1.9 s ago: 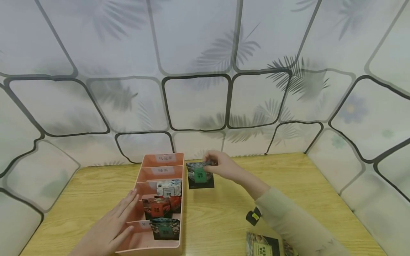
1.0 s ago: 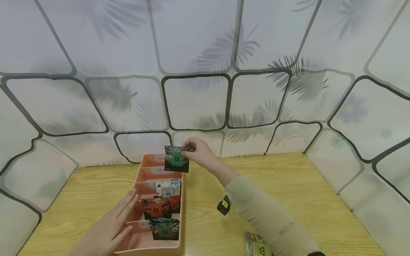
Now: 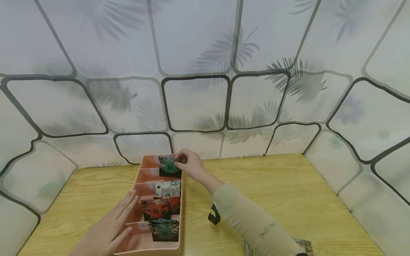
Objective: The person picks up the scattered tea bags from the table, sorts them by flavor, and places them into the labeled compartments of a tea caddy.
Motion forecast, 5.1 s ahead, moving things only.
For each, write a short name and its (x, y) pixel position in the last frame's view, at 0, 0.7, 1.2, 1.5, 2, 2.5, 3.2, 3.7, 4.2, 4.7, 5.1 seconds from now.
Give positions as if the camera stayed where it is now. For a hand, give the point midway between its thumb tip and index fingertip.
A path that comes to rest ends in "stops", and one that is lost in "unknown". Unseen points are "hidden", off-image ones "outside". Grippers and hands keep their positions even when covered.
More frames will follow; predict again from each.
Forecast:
right hand: (176, 162) (174, 167) (175, 167) (175, 167) (177, 164) (182, 160) (197, 164) (209, 176) (225, 192) (236, 220) (242, 232)

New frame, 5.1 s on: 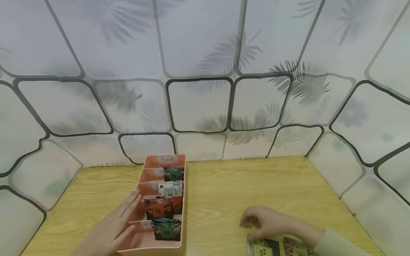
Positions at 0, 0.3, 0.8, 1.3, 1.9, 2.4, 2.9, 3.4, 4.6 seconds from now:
dark tea bag with yellow label: (263, 249) (263, 249) (263, 248) (262, 248) (261, 248) (261, 248) (257, 244) (247, 232) (212, 182)
right hand: (244, 232) (247, 239) (248, 244) (250, 245) (253, 245) (250, 242) (248, 232) (240, 219) (213, 174)

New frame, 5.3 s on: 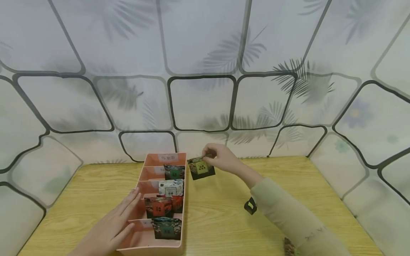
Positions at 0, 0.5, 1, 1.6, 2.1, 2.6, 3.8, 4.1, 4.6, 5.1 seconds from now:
dark tea bag with yellow label: (201, 167) (190, 157) (183, 150) (177, 151) (174, 154) (175, 158) stops
right hand: (203, 159) (192, 149) (186, 142) (182, 143) (179, 147) (180, 153) (181, 155) (185, 153) (194, 151) (202, 151)

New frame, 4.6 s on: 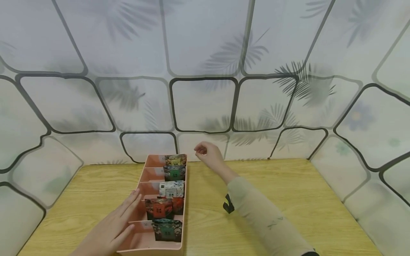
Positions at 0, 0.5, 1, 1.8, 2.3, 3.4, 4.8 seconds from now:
right hand: (195, 152) (203, 153) (208, 156) (225, 170) (235, 180) (253, 205) (272, 226)

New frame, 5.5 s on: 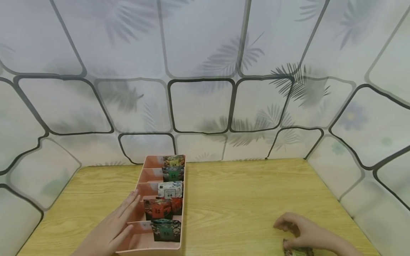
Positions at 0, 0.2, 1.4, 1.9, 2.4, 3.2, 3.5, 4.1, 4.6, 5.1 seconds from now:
dark tea bag with yellow label: (298, 250) (298, 250) (293, 243) (292, 243) (292, 242) (292, 241) (290, 236) (279, 224) (267, 214) (254, 203)
right hand: (279, 234) (282, 238) (284, 244) (283, 244) unknown

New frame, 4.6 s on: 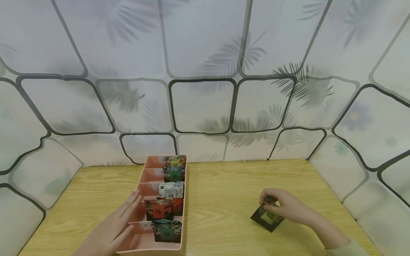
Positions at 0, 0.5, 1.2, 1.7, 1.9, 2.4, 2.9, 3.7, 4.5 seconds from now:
dark tea bag with yellow label: (268, 215) (255, 204) (233, 185) (221, 177) (218, 175) (210, 170) (200, 160) (179, 152) (173, 161)
right hand: (260, 206) (249, 195) (230, 175) (219, 167) (216, 166) (209, 160) (198, 150) (176, 144) (170, 156)

